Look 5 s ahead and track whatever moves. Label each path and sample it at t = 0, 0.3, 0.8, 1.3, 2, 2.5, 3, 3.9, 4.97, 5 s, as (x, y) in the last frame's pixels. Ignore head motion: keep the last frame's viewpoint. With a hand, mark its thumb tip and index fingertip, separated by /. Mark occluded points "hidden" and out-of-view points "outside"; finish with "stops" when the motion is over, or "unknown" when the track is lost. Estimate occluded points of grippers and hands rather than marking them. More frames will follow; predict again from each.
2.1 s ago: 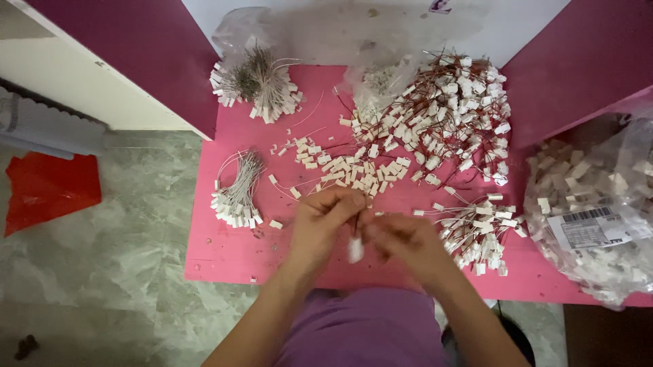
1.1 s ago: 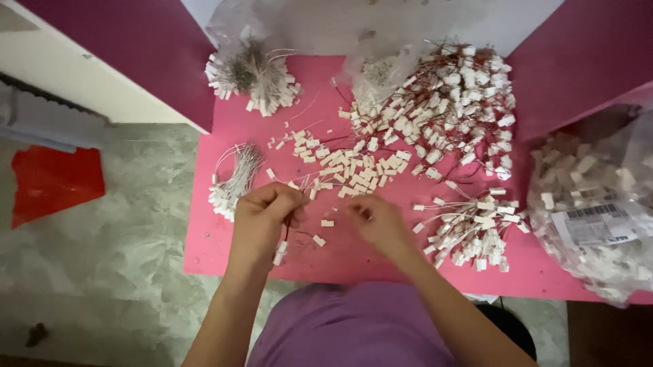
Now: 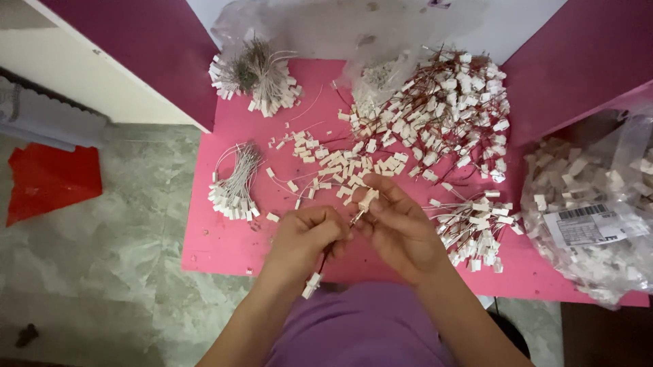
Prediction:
red wire with white plug: (320, 267) (319, 267) (321, 266) (331, 266) (396, 231) (392, 218) hidden hidden hidden hidden
cream connector housing: (368, 200) (371, 203) (370, 212) (374, 217) (423, 219) (402, 230) (384, 240) (385, 233) (384, 242) (384, 242)
left hand: (340, 227)/(344, 237) (340, 227)/(345, 237) (343, 226)/(349, 239) (358, 225)/(364, 236) (349, 219)/(349, 210) (335, 212)/(330, 208) (373, 228)/(373, 219) (381, 241)/(381, 226) (375, 254)/(387, 231) (375, 255)/(387, 230)
right hand: (378, 205)/(367, 180) (382, 209)/(370, 184) (377, 216)/(370, 200) (378, 221)/(369, 211) (435, 215)/(429, 207) (413, 228)/(411, 221) (388, 231)/(378, 232) (398, 229)/(389, 223) (396, 244)/(384, 237) (397, 244)/(386, 236)

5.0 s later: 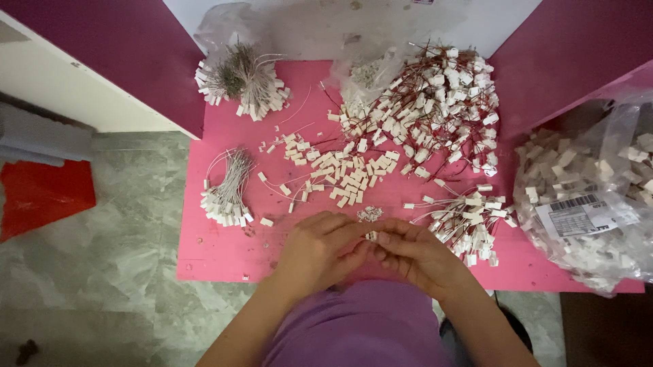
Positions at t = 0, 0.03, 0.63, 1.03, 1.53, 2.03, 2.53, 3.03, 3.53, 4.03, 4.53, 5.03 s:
red wire with white plug: hidden hidden hidden (347, 235) (379, 253) (363, 260) (380, 277) (378, 267) (377, 258) (375, 248) hidden hidden
cream connector housing: (371, 236) (371, 236) (370, 232) (370, 235) (389, 226) (357, 223) (366, 234) (388, 235) (401, 215) (383, 223) (379, 220) (378, 225)
white wire with white plug: (274, 191) (274, 191) (274, 191) (274, 191) (274, 188) (322, 200) (329, 211) (319, 242) (326, 261) (324, 246) (335, 263) (336, 258)
left hand: (362, 249)/(373, 225) (362, 249)/(373, 224) (362, 242)/(370, 222) (300, 208)/(309, 204) (264, 199)/(262, 191) (320, 225)/(322, 211) (328, 201)/(334, 208) (332, 199)/(344, 202) (357, 232)/(369, 246) (346, 226)/(351, 236) (362, 244)/(364, 254) (360, 237)/(364, 244)
right hand: (385, 236)/(374, 230) (386, 236)/(375, 229) (382, 227)/(368, 236) (377, 230)/(370, 234) (384, 214)/(387, 216) (334, 217)/(330, 226) (339, 245)/(323, 239) (364, 243)/(352, 223) (368, 213)/(362, 222) (383, 211)/(363, 187) (390, 193)/(367, 178) (386, 202)/(371, 177)

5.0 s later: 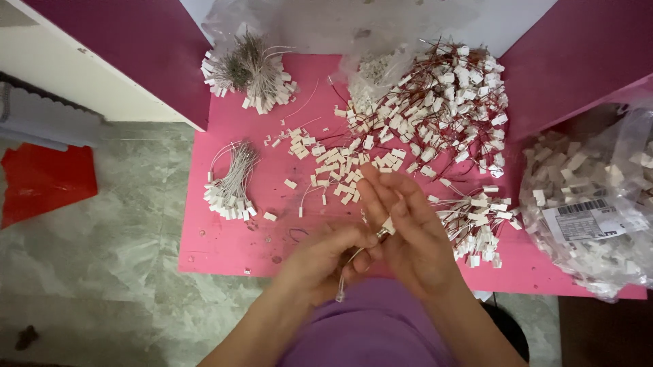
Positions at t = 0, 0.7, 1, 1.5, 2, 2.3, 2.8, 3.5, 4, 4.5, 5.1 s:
cream connector housing: (389, 226) (374, 231) (377, 230) (402, 231) (419, 231) (418, 241) (420, 239) (393, 231) (398, 226) (400, 218) hidden
white wire with white plug: (352, 259) hidden hidden hidden (394, 243) (398, 251) (397, 251) hidden hidden hidden (431, 225)
left hand: (368, 238)/(373, 245) (367, 245)/(370, 256) (368, 242)/(372, 252) (367, 237)/(366, 247) (365, 226)/(360, 223) (367, 229)/(370, 223) (367, 224)/(370, 215) (380, 222)/(380, 214) (385, 219)/(389, 208) (391, 227)/(396, 211) (319, 208)/(318, 203)
right hand: (399, 204)/(383, 177) (378, 224)/(362, 214) (386, 221)/(375, 225) (385, 223)/(375, 228) (423, 220)/(422, 232) (416, 228)/(422, 245) (419, 226)/(422, 241) (395, 220)/(392, 234) (402, 215)/(392, 223) (408, 211)/(406, 213) (477, 221)/(473, 222)

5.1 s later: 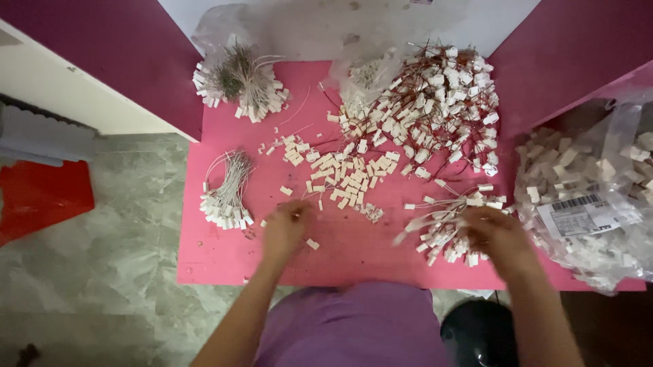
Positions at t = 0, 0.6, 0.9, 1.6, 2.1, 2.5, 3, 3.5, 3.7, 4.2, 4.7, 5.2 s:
white wire with white plug: (423, 222) (416, 210) (416, 210) hidden hidden hidden hidden hidden hidden hidden hidden hidden
red wire with white plug: hidden (429, 174) (416, 168) (344, 206) (345, 201) (348, 198) (339, 220) (344, 242) (343, 249) (328, 248) (251, 271) (296, 261)
cream connector housing: (312, 244) (312, 244) (312, 244) hidden hidden hidden hidden hidden hidden hidden (304, 242) (333, 222)
left hand: (311, 210)/(310, 205) (297, 199)/(296, 195) (301, 205)/(300, 201) (343, 194)/(350, 199) (340, 200)/(345, 203) (346, 208)/(352, 204) (330, 190)/(335, 191) (355, 214)/(356, 216) (355, 221)/(357, 223) (340, 220)/(347, 222) (261, 242)/(271, 245) (311, 231)/(309, 241)
right hand: (469, 215)/(465, 216) (444, 193)/(447, 188) (415, 175)/(419, 162) (353, 218)/(354, 193) (364, 211)/(351, 210) (357, 221)/(362, 210) (348, 238)/(351, 230) (377, 196)/(371, 204) (374, 199)/(368, 206) (360, 205)/(350, 210) (304, 247)/(302, 236) (347, 221)/(339, 217)

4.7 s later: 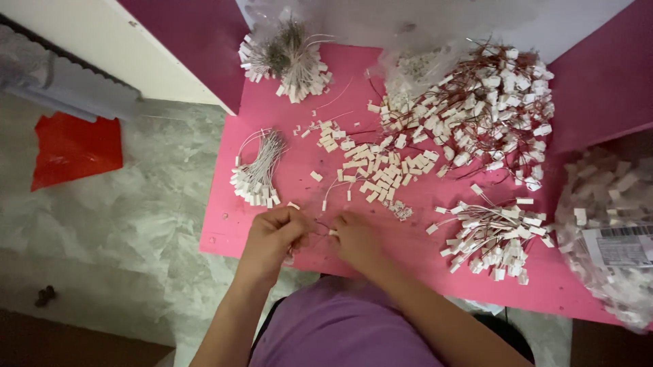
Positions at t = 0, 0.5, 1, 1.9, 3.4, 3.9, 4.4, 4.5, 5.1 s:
red wire with white plug: (290, 251) (336, 250) (375, 228) (378, 223) (431, 240) (430, 259) (399, 241) (397, 241) hidden
cream connector housing: (334, 233) (383, 219) (395, 219) (397, 220) hidden (460, 251) (425, 235) (426, 234) (439, 228)
left hand: (303, 224)/(312, 230) (356, 224)/(352, 233) (364, 232)/(358, 239) (368, 228)/(362, 234) (384, 208)/(387, 205) (384, 226)/(388, 220) (409, 224)/(416, 213) (410, 225)/(416, 212) (422, 235)/(432, 218)
right hand: (333, 238)/(334, 227) (396, 221)/(388, 215) (409, 213)/(392, 207) (404, 220)/(390, 210) (472, 224)/(461, 225) (458, 243)/(452, 251) (422, 224)/(411, 230) (425, 223)/(415, 229) (443, 217)/(441, 217)

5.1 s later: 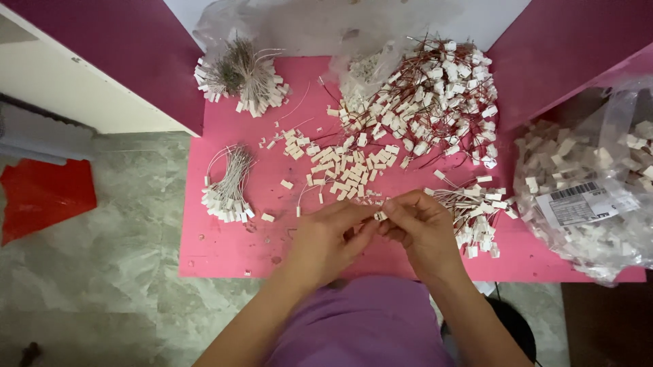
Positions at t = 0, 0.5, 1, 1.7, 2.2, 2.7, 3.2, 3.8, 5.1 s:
red wire with white plug: hidden hidden (337, 242) (323, 260) (333, 282) (359, 243) (358, 250) (356, 246) hidden
cream connector housing: (380, 216) (371, 227) (363, 240) (334, 239) (339, 261) (381, 220) (378, 223) (373, 218) hidden
white wire with white plug: (305, 191) (305, 191) (305, 191) (327, 201) (314, 208) (332, 237) (354, 212) (331, 253) (320, 282)
left hand: (370, 226)/(376, 208) (361, 236)/(370, 218) (310, 209)/(315, 210) (313, 209)/(318, 209) (307, 185)/(315, 183) (347, 216)/(354, 216) (349, 224)/(359, 228) (343, 239)/(350, 252) (354, 228)/(357, 242)
right hand: (393, 205)/(392, 205) (385, 217)/(383, 222) (366, 229)/(364, 235) (327, 225)/(323, 228) (329, 242)/(325, 247) (373, 194)/(364, 193) (369, 200)/(360, 202) (380, 198)/(367, 201) (360, 207)/(359, 198)

